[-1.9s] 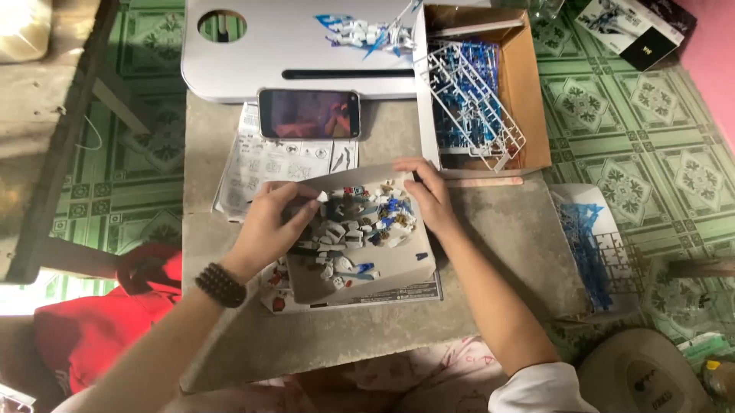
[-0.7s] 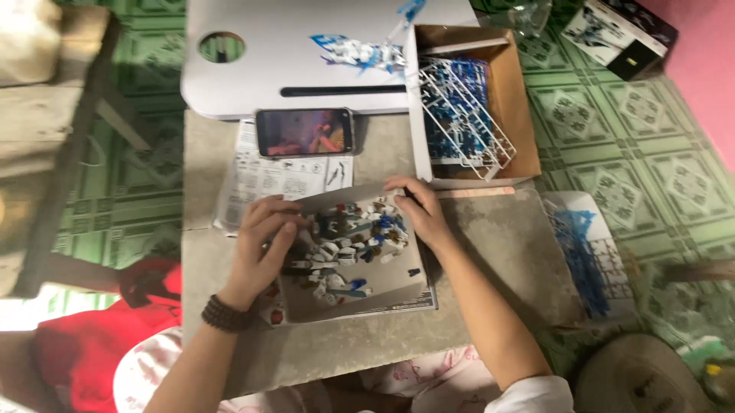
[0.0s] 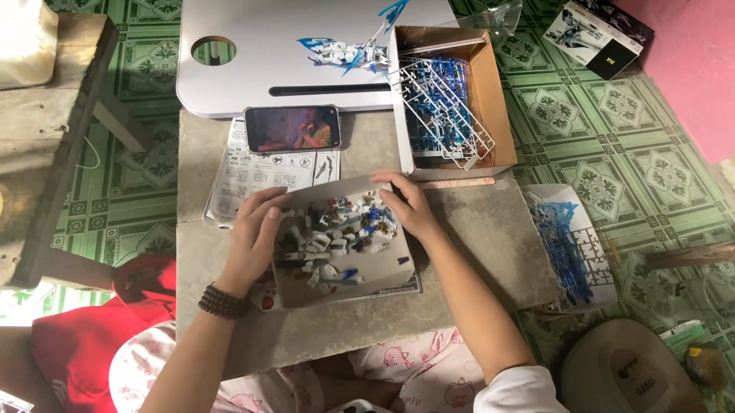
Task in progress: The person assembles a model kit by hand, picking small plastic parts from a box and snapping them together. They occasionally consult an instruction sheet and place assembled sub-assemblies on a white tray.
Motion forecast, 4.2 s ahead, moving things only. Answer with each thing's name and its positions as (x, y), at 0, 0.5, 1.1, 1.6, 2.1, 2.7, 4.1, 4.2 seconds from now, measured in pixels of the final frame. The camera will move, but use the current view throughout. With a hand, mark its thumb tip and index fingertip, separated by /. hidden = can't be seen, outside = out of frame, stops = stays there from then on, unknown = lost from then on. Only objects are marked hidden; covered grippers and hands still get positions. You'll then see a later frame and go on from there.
shallow cardboard box of loose parts: (341, 242) (338, 233) (333, 234) (336, 234) (343, 225) stops
smartphone: (292, 128) (292, 128) (292, 128) (292, 128) (312, 124) (287, 67) stops
left hand: (274, 206)/(294, 193) (271, 215)/(260, 178) (260, 206)/(245, 175) (252, 188)/(240, 169) (315, 154)/(324, 97) (292, 87)/(273, 34) (287, 199)/(303, 193) (304, 212)/(319, 208)
right hand: (379, 188)/(369, 178) (381, 189)/(374, 170) (380, 190)/(372, 172) (384, 188)/(373, 174) (392, 184)/(382, 171) (392, 187)/(383, 171) stops

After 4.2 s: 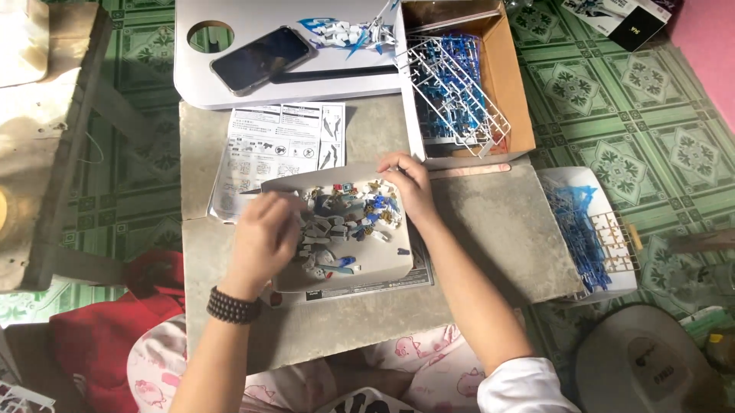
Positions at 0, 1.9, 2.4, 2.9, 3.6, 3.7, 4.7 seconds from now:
left hand: (292, 216)/(308, 211) (321, 234)/(322, 212) (319, 237)/(327, 222) (321, 238)/(328, 221) (323, 241)/(325, 222) (324, 242)/(326, 224) (252, 99)/(218, 46)

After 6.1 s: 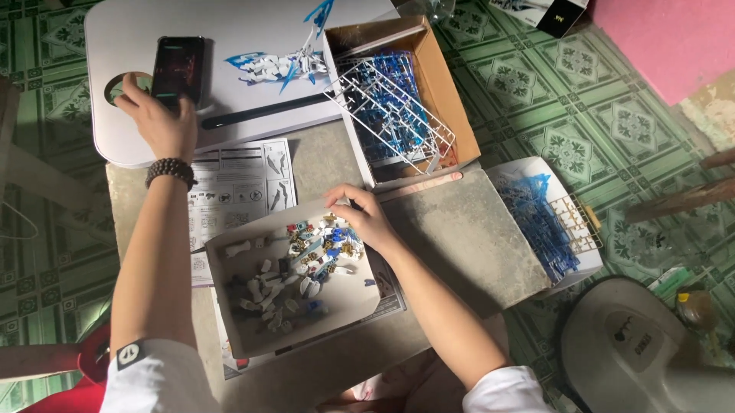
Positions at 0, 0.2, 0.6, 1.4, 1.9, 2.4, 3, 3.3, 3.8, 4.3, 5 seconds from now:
left hand: (181, 101)/(133, 72) (188, 120)/(161, 79) (239, 186)/(242, 164) (268, 280)/(274, 255) (279, 291)/(281, 272) (281, 303)/(280, 267) (252, 271)/(262, 262) (254, 275)/(264, 267) (268, 283)/(266, 262) (278, 298)/(283, 273) (305, 294)/(311, 278)
right hand: (334, 209)/(329, 211) (336, 209)/(330, 209) (334, 206)/(329, 206) (326, 217)/(316, 213) stops

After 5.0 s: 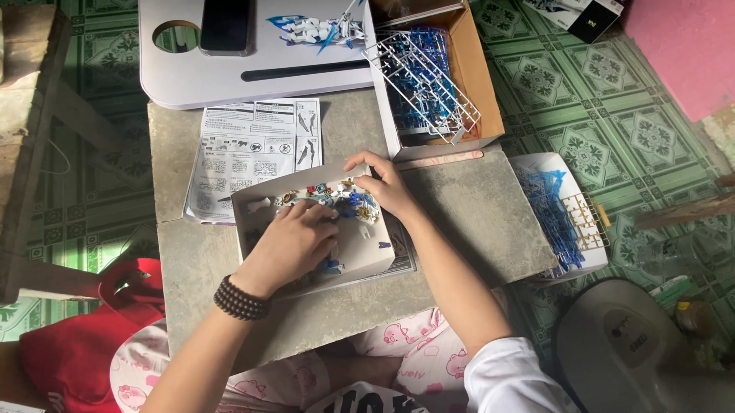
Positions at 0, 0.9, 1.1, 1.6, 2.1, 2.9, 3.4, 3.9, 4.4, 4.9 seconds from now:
small blue plastic part: hidden hidden hidden (348, 211) (348, 211) (351, 202) (343, 201) (317, 211) stops
left hand: (331, 245)/(337, 232) (321, 243)/(323, 224) (320, 236)/(322, 227) (322, 238)/(324, 231) (322, 239)/(325, 229) (324, 243)/(325, 231) (322, 229)/(322, 216) (321, 220)/(311, 222) (314, 218)/(311, 205) (312, 212)/(309, 210)
right hand: (355, 179)/(345, 170) (355, 177)/(345, 172) (359, 176)/(349, 176) (359, 199)/(354, 197) (354, 201)/(342, 193) (363, 204)/(360, 199) (348, 199)/(350, 198) (321, 210)/(319, 208) (321, 210)/(319, 208) (320, 213)/(311, 200)

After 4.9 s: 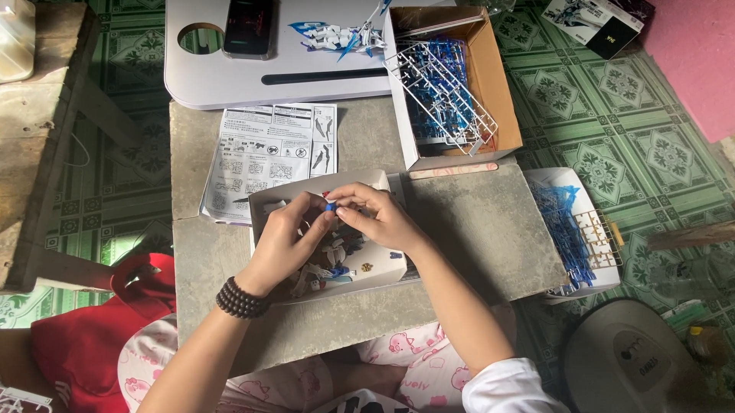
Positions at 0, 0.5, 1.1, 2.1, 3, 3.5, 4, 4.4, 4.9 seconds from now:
small blue plastic part: (331, 208) (329, 207) (337, 212) (333, 221) stops
left hand: (330, 213)/(327, 210) (319, 209)/(325, 217) (327, 221)/(326, 207) (333, 235)/(328, 212) stops
right hand: (338, 214)/(329, 200) (336, 216)/(324, 197) (344, 205)/(334, 216) (345, 211)/(329, 221) (343, 212)/(340, 232) stops

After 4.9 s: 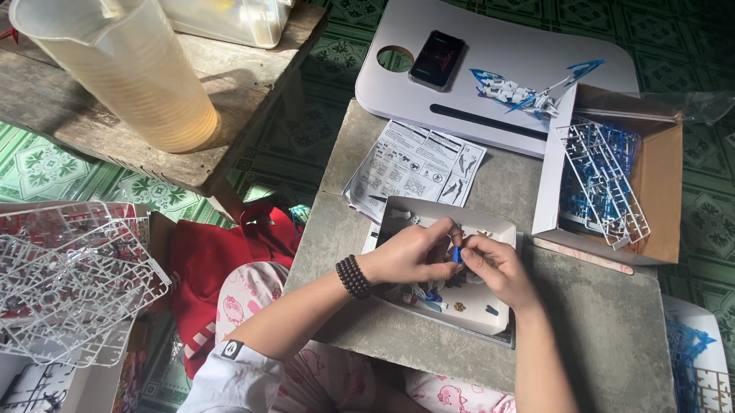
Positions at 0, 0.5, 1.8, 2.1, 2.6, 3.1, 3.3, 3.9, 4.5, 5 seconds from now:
left hand: (455, 269)/(457, 244) (455, 268)/(457, 243) (449, 273)/(449, 243) (450, 263)/(451, 236) (451, 265)/(456, 238) (451, 264)/(457, 240) (450, 265)/(455, 241) (450, 269)/(450, 249) (448, 283)/(450, 256) (446, 281)/(450, 257)
right hand: (463, 251)/(459, 267) (462, 251)/(459, 264) (455, 257)/(454, 262) (456, 253)/(448, 250) (460, 250)/(449, 253) (460, 252)/(452, 261) (460, 255)/(454, 265) (458, 259)/(455, 266) (458, 266)/(453, 273) (457, 264)/(449, 269)

